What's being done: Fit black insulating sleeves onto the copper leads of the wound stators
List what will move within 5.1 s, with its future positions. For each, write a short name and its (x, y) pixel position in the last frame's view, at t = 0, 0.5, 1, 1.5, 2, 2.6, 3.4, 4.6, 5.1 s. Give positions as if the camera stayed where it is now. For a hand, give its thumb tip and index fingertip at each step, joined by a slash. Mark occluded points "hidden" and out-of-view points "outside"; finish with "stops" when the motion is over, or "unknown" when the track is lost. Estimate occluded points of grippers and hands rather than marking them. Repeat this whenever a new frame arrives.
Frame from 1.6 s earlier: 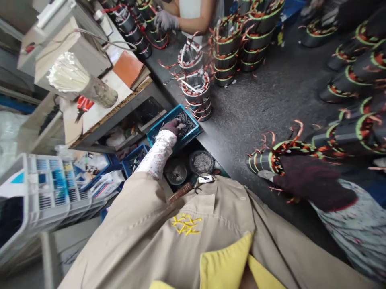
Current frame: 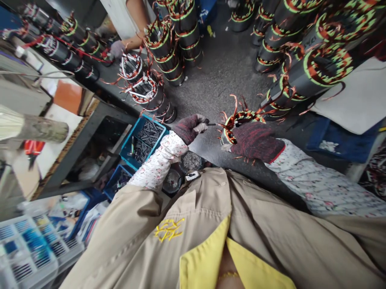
black insulating sleeve: (211, 124) (213, 123) (214, 124) (220, 124) (220, 130) (220, 130) (220, 130) (220, 130) hidden
black insulating sleeve: hidden (208, 113) (210, 122) (212, 129) (213, 134) (216, 131) (217, 132) hidden hidden
left hand: (207, 126)/(202, 125) (219, 115)/(205, 120) (217, 116)/(206, 120) (222, 118)/(215, 120) (205, 140)/(209, 136) (219, 132)/(212, 134) (223, 128)/(209, 133) (226, 142)/(224, 143) (200, 138)/(201, 131)
right hand: (227, 145)/(234, 137) (226, 145)/(235, 137) (226, 145)/(235, 136) (231, 145)/(237, 138) (238, 145)/(239, 136) (237, 145)/(240, 135) (234, 146)/(241, 137) (243, 147)/(245, 138) unknown

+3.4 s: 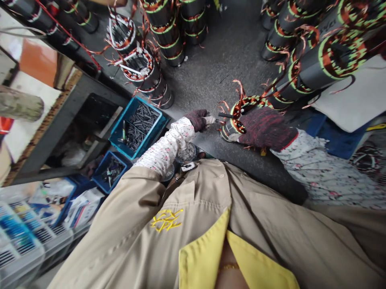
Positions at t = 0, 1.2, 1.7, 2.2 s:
left hand: (225, 117)/(209, 122) (225, 133)/(223, 133) (198, 127)/(200, 120) (154, 122)/(154, 122)
right hand: (234, 137)/(241, 128) (242, 139)/(244, 129) unknown

